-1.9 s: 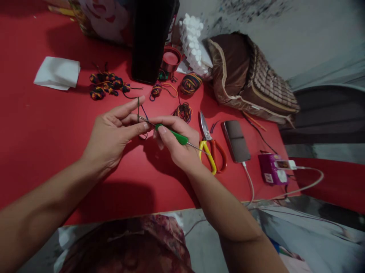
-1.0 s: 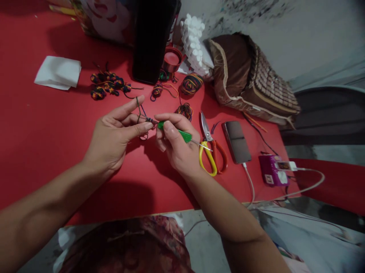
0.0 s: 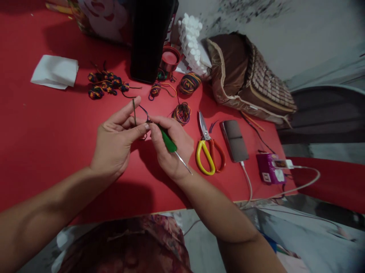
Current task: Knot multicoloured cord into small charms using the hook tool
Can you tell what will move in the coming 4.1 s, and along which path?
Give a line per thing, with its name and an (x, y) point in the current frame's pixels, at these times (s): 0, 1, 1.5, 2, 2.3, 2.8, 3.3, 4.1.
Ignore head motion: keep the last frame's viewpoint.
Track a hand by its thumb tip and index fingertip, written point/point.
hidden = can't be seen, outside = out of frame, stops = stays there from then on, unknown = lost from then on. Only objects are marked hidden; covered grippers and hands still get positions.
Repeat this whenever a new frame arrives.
green-handled hook tool: (167, 140) (174, 144) (178, 142) (181, 140) (180, 140) (177, 142) (178, 144) (179, 129)
multicoloured cord with small knotted charm: (148, 124) (148, 123) (147, 120) (145, 119) (142, 120) (136, 124) (132, 128) (141, 122)
left hand: (154, 124)/(144, 99) (153, 125)/(147, 97) (152, 122)/(145, 98) (149, 121)/(144, 96) (144, 120)/(142, 96) (138, 125)/(142, 100) (132, 130)/(143, 109) (146, 126)/(145, 99)
right hand: (151, 129)/(146, 122) (153, 133)/(147, 127) (159, 130)/(153, 120) (160, 129)/(152, 123) (159, 130)/(152, 124) (156, 131)/(148, 128) (155, 135)/(146, 134) (164, 118)/(156, 119)

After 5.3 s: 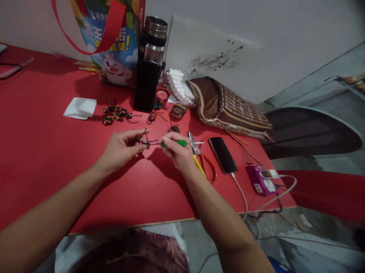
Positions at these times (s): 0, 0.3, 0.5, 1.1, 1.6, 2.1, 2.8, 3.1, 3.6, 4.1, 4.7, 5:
green-handled hook tool: (177, 143) (176, 147) (174, 149) (166, 155) (151, 159) (163, 157) (176, 146) (170, 146) (171, 147) (161, 158) (173, 153) (176, 153)
left hand: (151, 146)/(151, 130) (149, 144)/(148, 130) (150, 144)/(148, 130) (148, 142)/(143, 127) (148, 144)/(142, 125) (149, 141)/(144, 126) (151, 147)/(149, 131) (151, 144)/(147, 127) (151, 143)/(145, 125) (149, 146)/(146, 129) (147, 143)/(145, 126) (144, 144)/(146, 127)
right hand: (162, 137)/(159, 144) (160, 139)/(156, 146) (157, 141)/(154, 148) (151, 148)/(146, 147) (143, 149)/(139, 140) (149, 149)/(145, 147) (161, 141)/(157, 146) (160, 137)/(154, 139) (158, 136)/(152, 139) (149, 146)/(145, 142) (158, 142)/(152, 141) (160, 143)/(154, 143)

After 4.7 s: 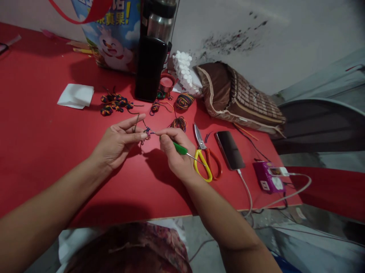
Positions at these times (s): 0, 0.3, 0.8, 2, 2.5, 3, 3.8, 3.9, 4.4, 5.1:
green-handled hook tool: (179, 148) (181, 148) (190, 145) (188, 142) (179, 158) (163, 158) (164, 161) (159, 158) (162, 160) (183, 149)
multicoloured cord with small knotted charm: (147, 133) (145, 135) (144, 143) (153, 149) (150, 145) (149, 137) (149, 139) (149, 137) (149, 137) (149, 141)
left hand: (149, 136)/(147, 116) (146, 137)/(148, 118) (144, 147)/(152, 129) (157, 152)/(161, 132) (155, 148)/(154, 129) (153, 139)/(150, 122) (154, 141)/(150, 120) (154, 140)/(150, 120) (153, 137)/(150, 118) (153, 140)/(152, 122)
right hand: (162, 135)/(155, 134) (163, 136)/(157, 136) (172, 137)/(165, 141) (169, 133)/(166, 145) (160, 146)/(157, 156) (147, 147)/(144, 141) (147, 147)/(143, 144) (146, 146)/(144, 140) (148, 145)/(146, 143) (161, 138)/(159, 147)

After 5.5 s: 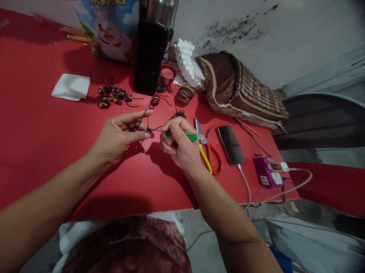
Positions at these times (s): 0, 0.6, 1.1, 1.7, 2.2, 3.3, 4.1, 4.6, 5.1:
green-handled hook tool: (185, 136) (178, 138) (176, 136) (176, 137) (175, 137) (171, 148) (176, 145) (181, 144) (186, 141)
multicoloured cord with small knotted charm: (150, 133) (150, 134) (151, 129) (151, 129) (150, 129) (150, 133) (149, 128) (145, 127) (144, 132)
left hand: (154, 135)/(152, 112) (154, 134)/(151, 112) (155, 131)/(149, 112) (156, 129)/(150, 110) (152, 130)/(148, 109) (153, 133)/(150, 112) (150, 130)/(147, 110) (147, 129)/(147, 110) (147, 134)/(150, 117)
right hand: (171, 121)/(165, 131) (164, 123)/(157, 133) (163, 120)/(158, 126) (162, 121)/(157, 127) (161, 122)/(155, 128) (155, 135)/(149, 131) (161, 132)/(153, 130) (163, 130)/(157, 132) (171, 128)/(163, 134)

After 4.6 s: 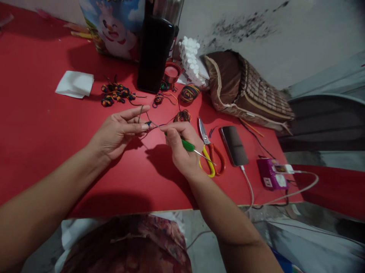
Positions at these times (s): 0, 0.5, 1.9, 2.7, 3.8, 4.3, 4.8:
green-handled hook tool: (185, 143) (190, 140) (178, 132) (173, 124) (160, 111) (160, 111) (157, 108)
multicoloured cord with small knotted charm: (149, 125) (147, 130) (157, 136) (157, 135) (153, 131) (154, 129) (155, 129)
left hand: (150, 127)/(151, 108) (150, 132)/(153, 115) (159, 135)/(158, 124) (161, 136)/(155, 137) (159, 126)/(149, 128) (157, 126)/(149, 125) (157, 127)/(148, 128)
right hand: (167, 129)/(161, 131) (176, 126)/(167, 132) (167, 119)/(159, 130) (159, 123)/(160, 125) (155, 128)/(158, 133) (158, 125)/(158, 131) (154, 131)/(162, 132)

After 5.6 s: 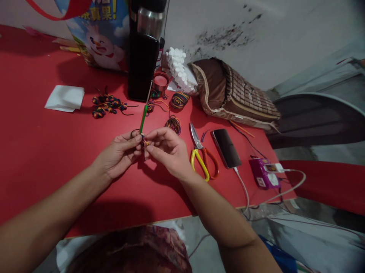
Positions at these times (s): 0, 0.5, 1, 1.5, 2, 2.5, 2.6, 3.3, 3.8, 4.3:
right hand: (144, 146)/(149, 139) (147, 146)/(149, 138) (151, 139)/(153, 136) stops

